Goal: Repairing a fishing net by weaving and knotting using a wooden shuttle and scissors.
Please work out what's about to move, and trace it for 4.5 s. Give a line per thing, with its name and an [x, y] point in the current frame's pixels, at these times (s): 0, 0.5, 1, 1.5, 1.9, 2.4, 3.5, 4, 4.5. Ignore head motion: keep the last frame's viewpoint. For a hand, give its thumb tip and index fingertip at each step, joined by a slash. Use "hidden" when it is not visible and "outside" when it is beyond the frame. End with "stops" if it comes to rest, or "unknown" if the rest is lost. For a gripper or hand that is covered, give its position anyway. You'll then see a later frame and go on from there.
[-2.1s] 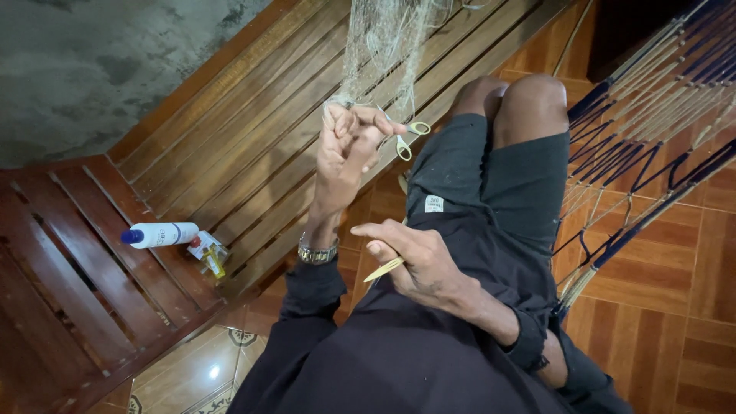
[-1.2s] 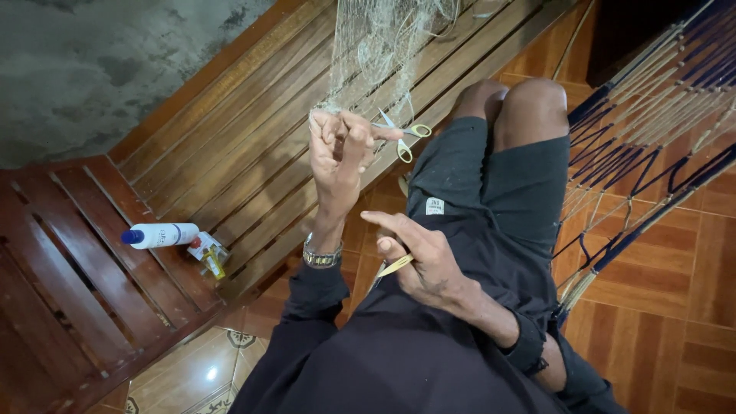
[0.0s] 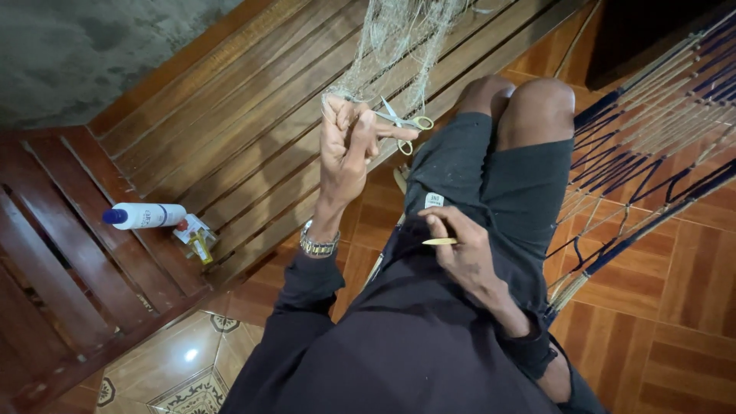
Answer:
wooden netting shuttle: [446, 241] [463, 244] [444, 291] [437, 287] [505, 289] [477, 295] [481, 210] [468, 157] [440, 150]
left hand: [364, 112]/[358, 124] [368, 111]/[359, 123] [407, 144]/[355, 125] [396, 131]/[350, 121] [391, 127]/[348, 121] [401, 131]/[353, 118] [393, 126]/[349, 120] [398, 142]/[351, 134] [401, 146]/[356, 139]
right hand: [431, 215]/[418, 212] [450, 216]/[436, 213] [418, 254]/[405, 246] [417, 248]/[408, 228] [487, 246]/[478, 227] [452, 262]/[424, 274] [498, 220]/[485, 202] [483, 165]/[469, 151] [456, 156]/[438, 147]

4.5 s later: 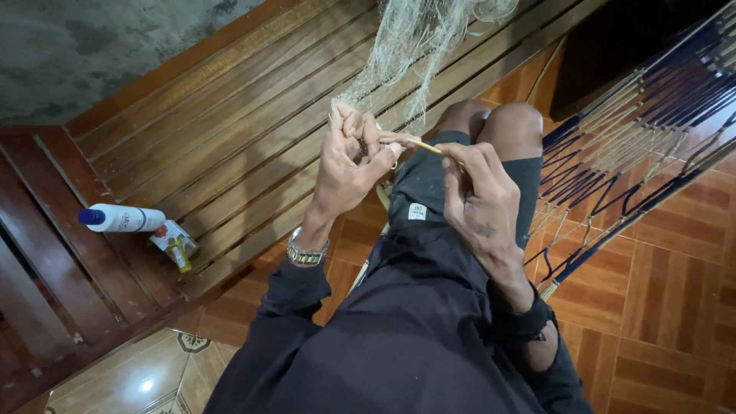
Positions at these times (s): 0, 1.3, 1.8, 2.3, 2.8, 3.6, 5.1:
wooden netting shuttle: [435, 149] [427, 149] [420, 151] [417, 158] [395, 158] [480, 161] [472, 233]
white fishing net: [411, 48] [407, 51] [411, 51] [423, 51] [431, 57] [426, 64] [427, 64]
left hand: [401, 144]/[360, 136] [395, 147]/[357, 142] [396, 153]/[358, 141] [405, 161]/[366, 145] [407, 162]/[374, 150] [411, 164]/[371, 152] [405, 154]/[377, 159]
right hand: [449, 156]/[434, 147] [447, 156]/[429, 147] [436, 154]/[422, 142] [417, 181]/[422, 145] [405, 155]/[401, 147] [457, 154]/[472, 135] [430, 195]/[447, 222]

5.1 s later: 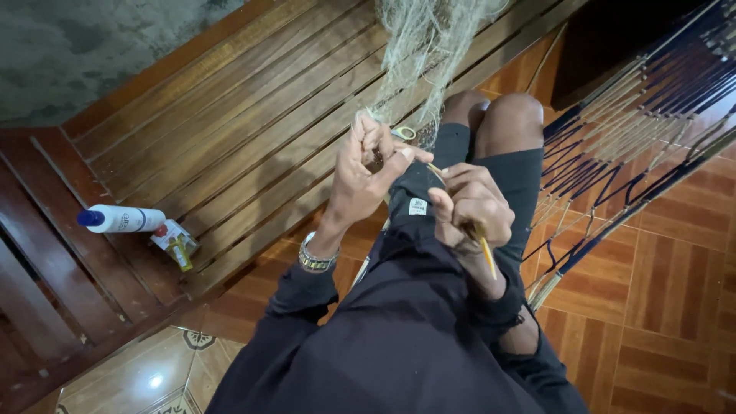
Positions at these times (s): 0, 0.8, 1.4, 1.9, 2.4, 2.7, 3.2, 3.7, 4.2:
wooden netting shuttle: [474, 228] [485, 209] [502, 186] [486, 177] [544, 174] [604, 211] [563, 173] [517, 204] [564, 155]
white fishing net: [425, 55] [418, 60] [421, 54] [426, 44] [436, 52] [418, 47] [400, 48] [394, 47] [400, 46]
left hand: [405, 149]/[376, 154] [432, 160]/[394, 177] [426, 127]/[380, 152] [423, 89]/[386, 125] [421, 116]/[411, 155] [383, 113]/[371, 130] [373, 125]/[365, 135] [370, 116]/[354, 128] [371, 114]/[358, 131]
right hand: [431, 190]/[449, 217] [437, 162]/[420, 160] [471, 132]/[452, 125] [433, 136]/[450, 102] [521, 159]/[495, 135] [616, 194]/[532, 185] [523, 150]/[484, 130] [471, 181]/[445, 181] [470, 168]/[471, 156]

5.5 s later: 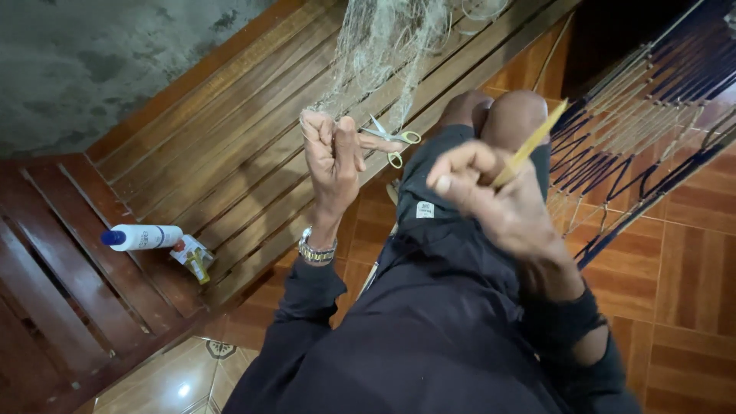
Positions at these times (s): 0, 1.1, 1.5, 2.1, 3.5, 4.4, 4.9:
wooden netting shuttle: [521, 155] [459, 223] [428, 235] [428, 225] [326, 152] [319, 173] [316, 173]
white fishing net: [379, 53] [373, 47] [370, 44] [356, 38] [368, 37] [355, 44] [353, 43]
left hand: [339, 124]/[343, 141] [331, 112]/[333, 132] [326, 111]/[330, 129] [308, 101]/[329, 134] [330, 121]/[326, 123] [317, 145]/[308, 127] [310, 141]/[302, 127]
right hand: [429, 184]/[430, 178] [401, 221]/[394, 218] [389, 232]/[381, 231] [388, 216]/[381, 205] [346, 174]/[331, 148] [390, 159]/[395, 144] [397, 158]/[402, 147]

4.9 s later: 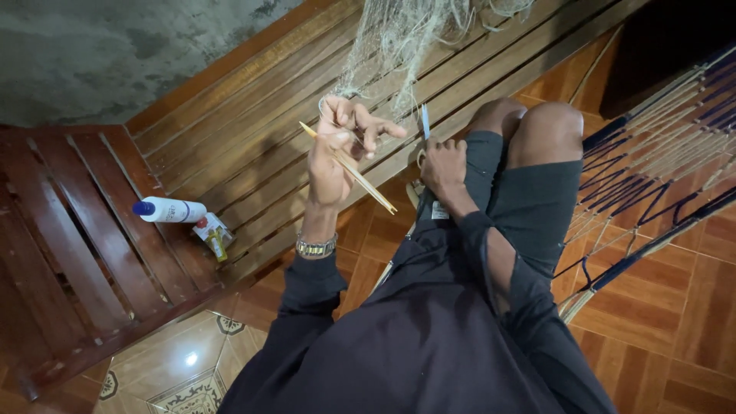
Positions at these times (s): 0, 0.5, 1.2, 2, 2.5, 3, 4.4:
wooden netting shuttle: [348, 168] [353, 168] [367, 176] [365, 175] [368, 181] [369, 180] [373, 157]
yellow-handled scissors: [427, 138] [441, 143] [468, 154] [457, 166] [444, 155] [442, 154] [424, 162]
white fishing net: [400, 43] [408, 46] [420, 52] [415, 47] [428, 49] [423, 49] [423, 45]
left hand: [347, 136]/[340, 122] [352, 137]/[347, 124] [367, 145]/[359, 131] [365, 147]/[358, 133] [369, 155]/[361, 137] [370, 155]/[364, 138] [369, 123]/[371, 116]
right hand: [425, 159]/[431, 149] [431, 160]/[440, 142] [479, 173]/[485, 142] [457, 187]/[473, 158] [446, 175]/[462, 146] [444, 173]/[458, 144] [444, 186]/[445, 157]

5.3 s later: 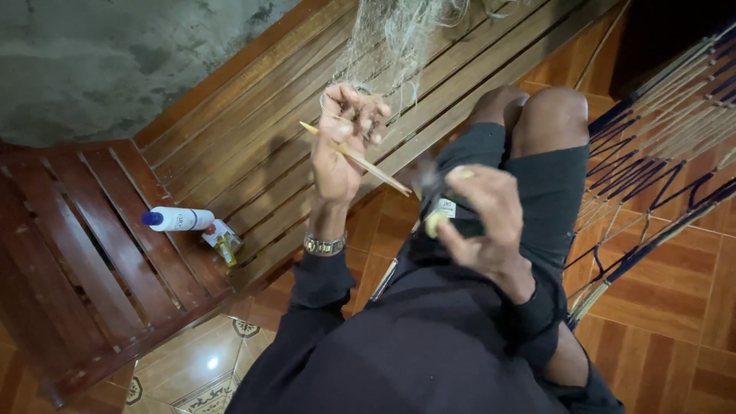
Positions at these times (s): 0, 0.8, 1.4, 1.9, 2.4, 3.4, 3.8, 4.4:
wooden netting shuttle: [357, 159] [358, 158] [367, 160] [372, 155] [373, 154] [380, 164] [372, 163] [373, 163]
yellow-handled scissors: [435, 190] [478, 124] [455, 197] [397, 244] [396, 256] [401, 192] [392, 200] [391, 192]
white fishing net: [393, 40] [406, 39] [399, 41] [403, 38] [405, 38] [407, 36] [397, 36] [400, 38]
left hand: [351, 127]/[350, 100] [364, 141]/[367, 99] [352, 104]/[365, 97] [378, 118]/[354, 102] [400, 117]/[367, 106] [338, 126]/[355, 110] [334, 131]/[352, 111] [334, 138]/[352, 114]
right hand: [432, 222]/[449, 179] [508, 168]/[450, 134] [453, 259]/[433, 193] [395, 304]/[382, 235] [390, 306]/[377, 236] [424, 228]/[382, 197] [414, 236]/[374, 213] [406, 228]/[380, 201]

